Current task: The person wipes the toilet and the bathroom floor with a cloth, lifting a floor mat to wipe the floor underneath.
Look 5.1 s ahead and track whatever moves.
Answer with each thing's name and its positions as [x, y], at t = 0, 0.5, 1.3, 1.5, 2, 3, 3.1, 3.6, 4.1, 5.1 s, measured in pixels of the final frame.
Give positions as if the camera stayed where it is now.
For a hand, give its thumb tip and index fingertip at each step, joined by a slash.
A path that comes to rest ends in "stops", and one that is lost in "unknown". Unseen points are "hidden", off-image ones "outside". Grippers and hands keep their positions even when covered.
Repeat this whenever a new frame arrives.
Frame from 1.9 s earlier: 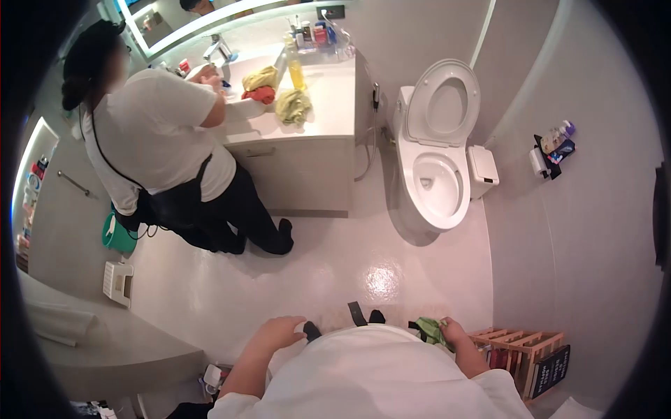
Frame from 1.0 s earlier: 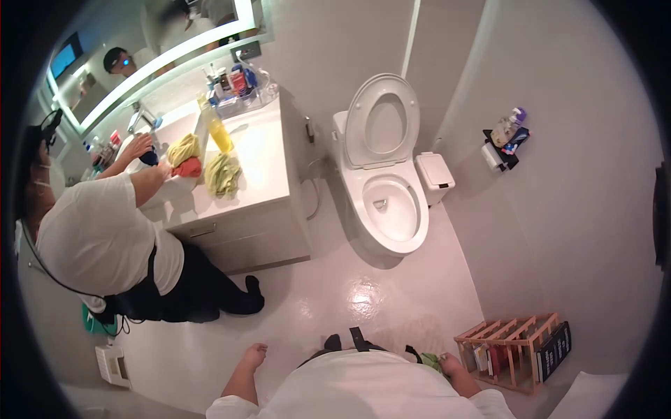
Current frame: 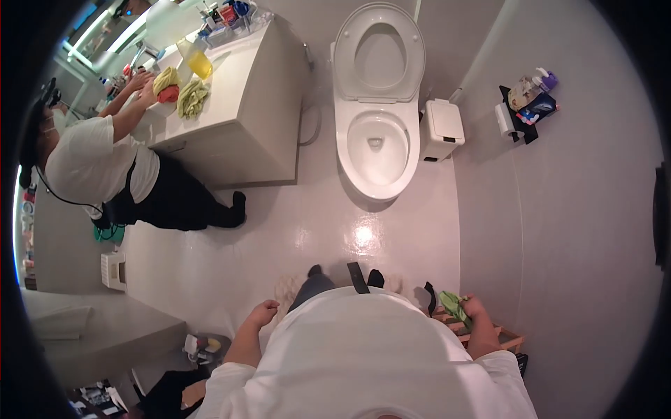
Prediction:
green cleaning cloth: [453, 307] [434, 312] [451, 302] [454, 305] [456, 286] [465, 215] [473, 211] [489, 189] [481, 180] [462, 206]
left hand: [274, 310]/[276, 305] [272, 288]/[272, 284] [273, 301]/[274, 298] [285, 291]/[285, 287] [295, 268]/[295, 265] [304, 215]/[304, 215] [317, 208]/[316, 207] [353, 186]/[350, 184] [342, 224]/[335, 218] [338, 323]/[333, 318]
right hand: [458, 302]/[462, 298] [442, 311]/[445, 308] [452, 303]/[459, 299] [456, 306]/[462, 302] [461, 286]/[465, 281] [464, 208]/[462, 205] [473, 204]/[471, 202] [486, 182]/[485, 181] [475, 173]/[474, 173] [460, 204]/[460, 200]

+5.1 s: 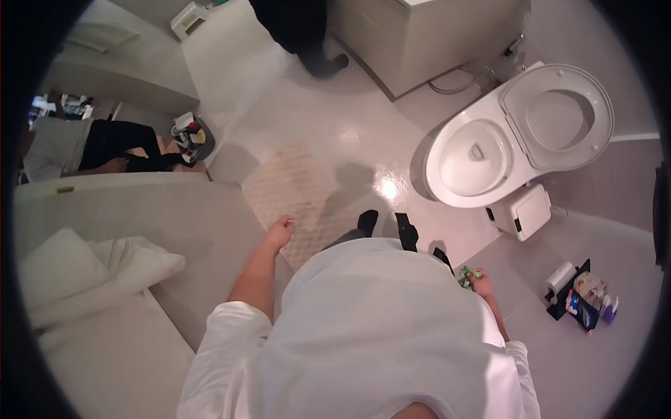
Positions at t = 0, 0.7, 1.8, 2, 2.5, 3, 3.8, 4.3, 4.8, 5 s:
green cleaning cloth: [468, 277] [478, 275] [477, 246] [472, 244] [465, 207] [361, 88] [351, 82] [321, 98] [337, 97] [329, 87]
left hand: [293, 228]/[294, 221] [312, 267]/[311, 257] [314, 274]/[313, 266] [313, 277]/[312, 268] [293, 252]/[294, 246] [288, 185]/[287, 179] [323, 101]/[326, 100] stops
right hand: [468, 274]/[472, 270] [477, 276]/[481, 272] [478, 251]/[484, 245] [477, 246]/[480, 240] [468, 209]/[469, 205] [360, 84]/[367, 78] [352, 78]/[354, 72] [325, 106]/[321, 103] [338, 107]/[335, 103] [334, 97]/[329, 93]

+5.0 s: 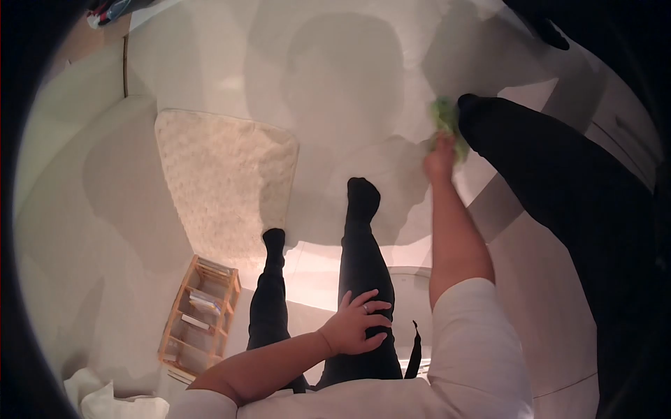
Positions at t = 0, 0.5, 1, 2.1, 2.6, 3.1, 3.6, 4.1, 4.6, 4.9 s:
green cleaning cloth: [448, 124] [444, 130] [444, 142] [441, 147] [454, 150] [234, 236] [383, 231] [336, 126] [210, 43] [119, 101]
left hand: [380, 338]/[386, 327] [380, 338]/[386, 327] [382, 336]/[386, 325] [384, 334]/[388, 324] [381, 334]/[389, 325] [381, 327]/[385, 305] [277, 312]/[276, 298] [231, 271]/[236, 255] [173, 236]/[180, 216] [185, 238]/[191, 221]
right hand: [428, 153]/[435, 130] [427, 162]/[431, 133] [411, 145]/[433, 134] [410, 142]/[415, 132] [402, 121]/[418, 111] [271, 235]/[258, 217] [390, 235]/[402, 214] [321, 138]/[354, 118] [198, 73]/[204, 45] [122, 102]/[127, 88]

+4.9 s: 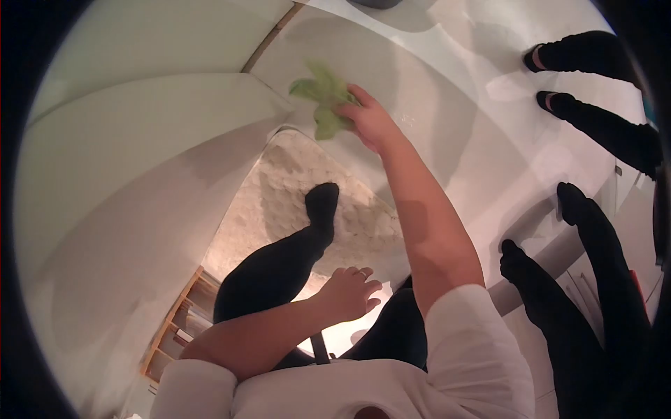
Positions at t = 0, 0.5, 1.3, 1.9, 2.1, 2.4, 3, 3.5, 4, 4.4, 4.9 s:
green cleaning cloth: [323, 97] [510, 154] [359, 79] [412, 42] [388, 45] [322, 87] [315, 116] [438, 103] [353, 99] [306, 122] [431, 149]
left hand: [376, 302]/[376, 286] [392, 259]/[386, 253] [378, 248]/[375, 238] [380, 244]/[377, 237] [380, 239]/[375, 229] [364, 202]/[354, 184] [369, 205]/[362, 187] [383, 207]/[378, 191] [369, 214]/[363, 197] [363, 216]/[357, 198] [374, 215]/[368, 199]
right hand: [342, 110]/[339, 91] [512, 159]/[514, 145] [361, 100]/[352, 91] [426, 59]/[419, 38] [392, 85]/[383, 55] [340, 106]/[324, 90] [346, 127]/[322, 125] [443, 102]/[436, 94] [372, 119]/[353, 100] [329, 126]/[310, 120] [442, 149]/[427, 144]

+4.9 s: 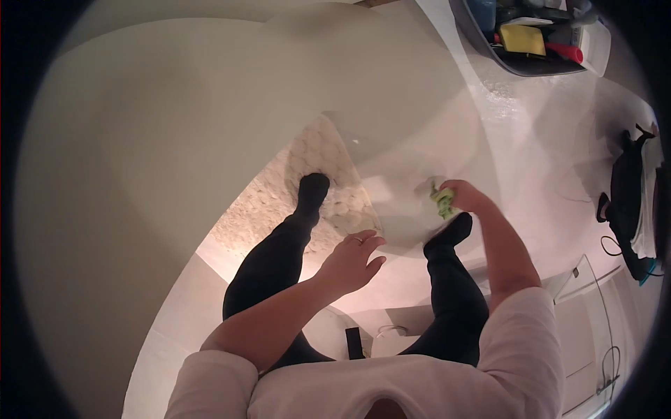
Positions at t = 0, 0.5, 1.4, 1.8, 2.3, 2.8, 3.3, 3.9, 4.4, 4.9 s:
green cleaning cloth: [442, 199] [496, 130] [533, 185] [465, 92] [411, 156] [520, 138] [403, 109] [478, 354] [535, 387] [540, 399]
left hand: [382, 261]/[381, 242] [387, 261]/[386, 243] [409, 271]/[406, 257] [403, 263]/[402, 249] [400, 267]/[399, 253] [397, 269]/[395, 254] [401, 263]/[399, 249] [386, 310]/[385, 296] [437, 418]/[437, 397] [593, 394]/[608, 353]
right hand: [452, 205]/[442, 193] [492, 133]/[498, 124] [533, 191]/[537, 175] [472, 111]/[471, 84] [420, 159]/[417, 145] [513, 135]/[528, 131] [407, 113]/[403, 105] [485, 350]/[485, 342] [544, 382]/[546, 377] [545, 398]/[549, 392]

